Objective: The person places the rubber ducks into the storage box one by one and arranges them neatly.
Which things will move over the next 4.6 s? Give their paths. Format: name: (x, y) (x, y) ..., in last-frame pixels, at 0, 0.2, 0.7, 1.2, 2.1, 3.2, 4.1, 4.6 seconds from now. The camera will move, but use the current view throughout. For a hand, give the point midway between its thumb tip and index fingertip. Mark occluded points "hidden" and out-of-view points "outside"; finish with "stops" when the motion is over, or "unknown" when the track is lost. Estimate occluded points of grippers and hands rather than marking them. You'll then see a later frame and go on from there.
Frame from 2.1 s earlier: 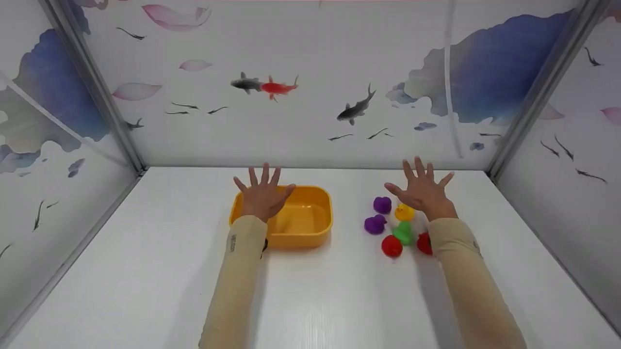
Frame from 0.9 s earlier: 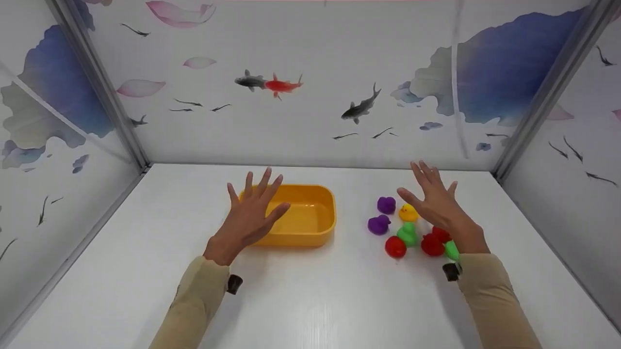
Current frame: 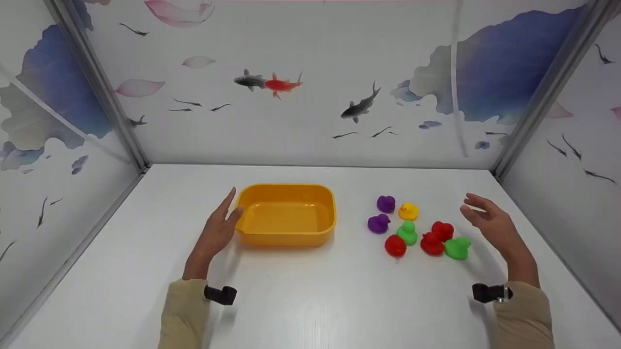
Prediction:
green rubber duck: (458, 248) (458, 248) (458, 248) (456, 249) (455, 238) (422, 215) (378, 201) (356, 196)
left hand: (244, 198) (240, 204) (242, 215) stops
right hand: (467, 201) (466, 214) (461, 238) (460, 244) (457, 235) (422, 212) (379, 199) (360, 196)

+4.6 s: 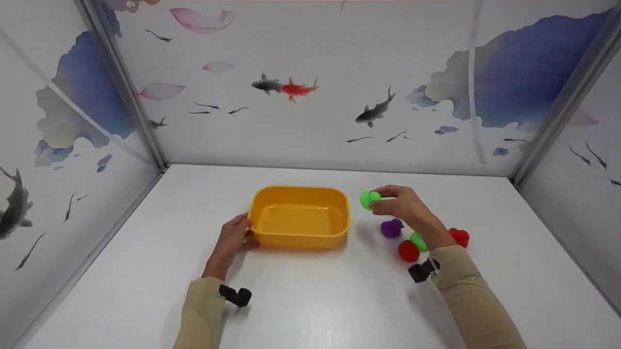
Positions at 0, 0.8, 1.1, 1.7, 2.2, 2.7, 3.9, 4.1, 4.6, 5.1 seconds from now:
green rubber duck: (370, 200) (332, 192) (316, 194) (292, 198) (284, 207) (276, 210) stops
right hand: (374, 200) (335, 193) (318, 194) (297, 197) (288, 204) (280, 209) (321, 199) (336, 202) (380, 201) (436, 201)

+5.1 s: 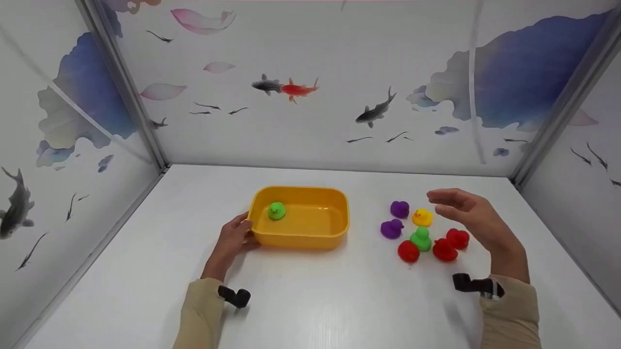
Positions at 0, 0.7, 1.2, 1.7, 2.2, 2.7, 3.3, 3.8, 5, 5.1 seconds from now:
red rubber duck: (458, 238) (458, 238) (458, 238) (458, 238) (456, 236) (457, 232) (461, 214) (448, 207) (392, 185) (386, 185)
right hand: (436, 202) (467, 221) (465, 230) (463, 233) (463, 235) (461, 229) (464, 212) (453, 203) (395, 183) (388, 183)

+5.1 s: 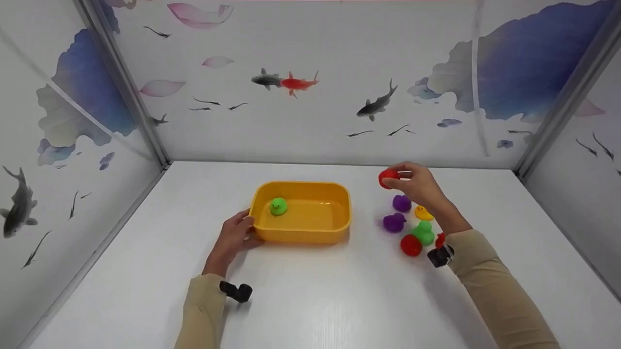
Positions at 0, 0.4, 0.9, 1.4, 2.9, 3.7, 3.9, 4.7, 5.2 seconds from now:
red rubber duck: (388, 178) (368, 177) (342, 180) (312, 186) (298, 207) stops
right hand: (390, 177) (371, 175) (343, 177) (315, 184) (303, 190) (345, 191) (363, 192) (431, 183) (433, 197)

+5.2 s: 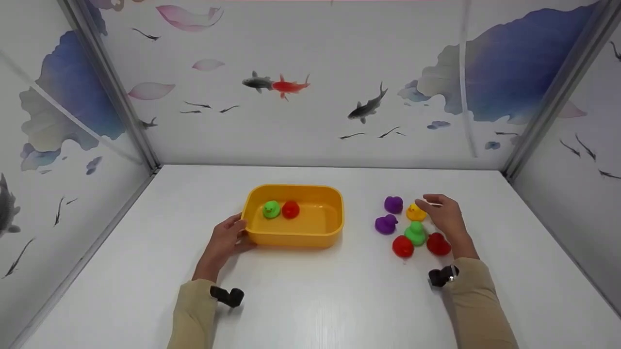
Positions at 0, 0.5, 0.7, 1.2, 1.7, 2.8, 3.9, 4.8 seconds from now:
yellow rubber duck: (415, 212) (415, 212) (415, 213) (415, 212) (415, 211) (387, 194) (320, 193) (308, 209)
right hand: (423, 199) (420, 204) (419, 206) (419, 208) (420, 206) (392, 191) (324, 193) (311, 208)

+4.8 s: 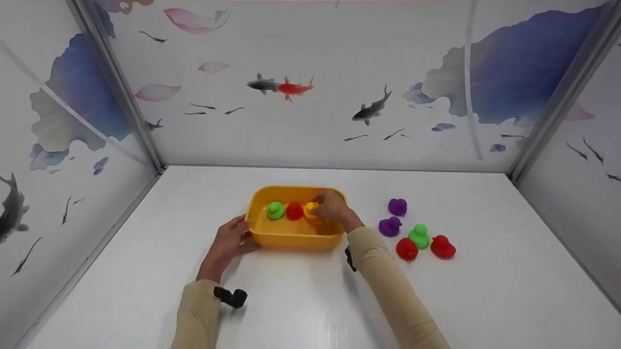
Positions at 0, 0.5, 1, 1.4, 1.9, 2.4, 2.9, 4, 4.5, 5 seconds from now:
purple rubber duck: (397, 207) (397, 207) (397, 207) (397, 207) (397, 207) (397, 207) (397, 207) (398, 199) (390, 190) (372, 186)
right hand: (315, 209) (315, 206) (330, 187) (352, 184) (383, 185) (405, 191) (405, 202) (402, 198) (394, 188) (375, 184)

